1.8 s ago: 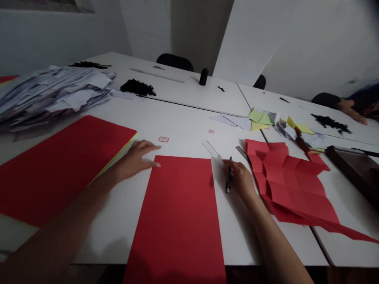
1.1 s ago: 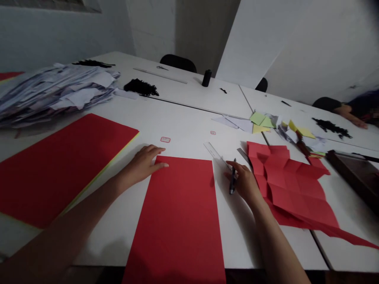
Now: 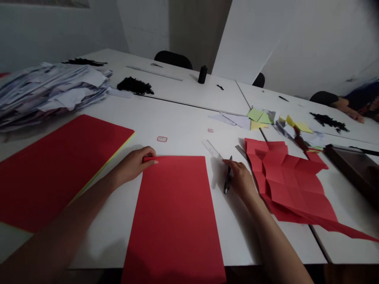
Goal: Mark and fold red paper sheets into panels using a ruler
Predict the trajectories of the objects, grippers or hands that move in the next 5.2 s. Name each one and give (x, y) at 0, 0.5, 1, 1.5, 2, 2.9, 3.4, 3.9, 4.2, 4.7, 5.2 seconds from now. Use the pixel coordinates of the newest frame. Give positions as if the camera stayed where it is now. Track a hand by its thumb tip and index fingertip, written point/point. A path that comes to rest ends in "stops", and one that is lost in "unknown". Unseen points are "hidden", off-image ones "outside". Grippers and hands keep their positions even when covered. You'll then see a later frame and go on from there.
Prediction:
red paper sheet: (175, 211) (170, 218) (176, 203) (177, 204) (171, 207) (162, 212) (158, 210) (155, 207) (156, 205) (160, 199) (178, 195)
clear plastic ruler: (222, 161) (221, 165) (221, 160) (221, 159) (221, 160) (212, 162) (193, 171) (184, 184) (192, 194) stops
black pen: (228, 175) (229, 176) (228, 174) (226, 173) (225, 175) (223, 182) (204, 196) (192, 207) (224, 174) (229, 174) (233, 182)
left hand: (157, 161)/(152, 161) (151, 161)/(148, 162) (151, 158)/(145, 155) (178, 177)/(184, 169) (171, 179)/(184, 180) (171, 176)/(172, 170) (174, 180)/(182, 173) (174, 178)/(185, 169) (177, 177)/(184, 173) (184, 183)/(186, 169) (175, 181)/(181, 173)
right hand: (232, 173)/(222, 161) (224, 171)/(223, 163) (226, 170)/(222, 160) (234, 169)/(222, 160) (231, 169)/(223, 161) (227, 174)/(219, 168) (212, 181)/(200, 179) (194, 190)/(189, 188) (215, 165)/(212, 165) (215, 171)/(214, 166) (218, 176)/(218, 169)

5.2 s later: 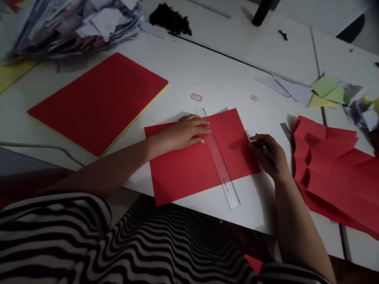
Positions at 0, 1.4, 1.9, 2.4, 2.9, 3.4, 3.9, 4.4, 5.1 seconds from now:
red paper sheet: (200, 154) (214, 150) (214, 150) (214, 150) (203, 148) (206, 143) (186, 149) (186, 149) (187, 144)
clear plastic ruler: (217, 156) (208, 150) (179, 137) (195, 130) (214, 127) (212, 125) (193, 143) (201, 154) (217, 158)
black pen: (268, 156) (272, 152) (281, 149) (279, 151) (293, 153) (272, 147) (269, 152) (280, 149) (280, 149)
left hand: (203, 140)/(210, 134) (203, 155)/(211, 146) (179, 127)/(182, 125) (191, 124)/(192, 121) (218, 132)/(210, 127) (208, 146)/(209, 131) (179, 142)/(186, 137) (208, 143)/(208, 124) (214, 146)/(216, 128)
right hand: (251, 146)/(251, 140) (258, 142)/(257, 138) (266, 141)/(265, 138) (265, 143)/(262, 139) (272, 145)/(272, 145) (272, 144)/(261, 135) (276, 144)/(262, 133) (228, 154)/(230, 137) (226, 142)/(231, 127)

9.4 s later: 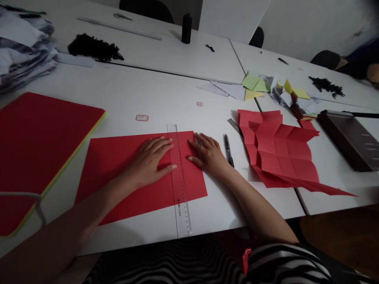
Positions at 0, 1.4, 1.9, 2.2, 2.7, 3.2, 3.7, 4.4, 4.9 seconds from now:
red paper sheet: (143, 174) (138, 176) (133, 179) (130, 178) (128, 175) (132, 174) (130, 179) stops
clear plastic ruler: (178, 177) (178, 177) (178, 177) (178, 177) (178, 177) (178, 177) (178, 177) (178, 177) (170, 183)
left hand: (176, 166)/(174, 147) (174, 169)/(172, 149) (172, 169)/(170, 153) (169, 168)/(170, 154) (169, 166)/(171, 152) (172, 167)/(171, 150) (169, 169)/(170, 153) (167, 168)/(169, 152) (167, 170)/(167, 151)
right hand: (189, 158)/(189, 141) (194, 156)/(185, 150) (183, 165)/(173, 151) (182, 160)/(173, 147) (193, 183)/(177, 168) (205, 208)/(192, 204) (182, 148)/(178, 151) (180, 134)/(176, 129) (186, 157)/(182, 140)

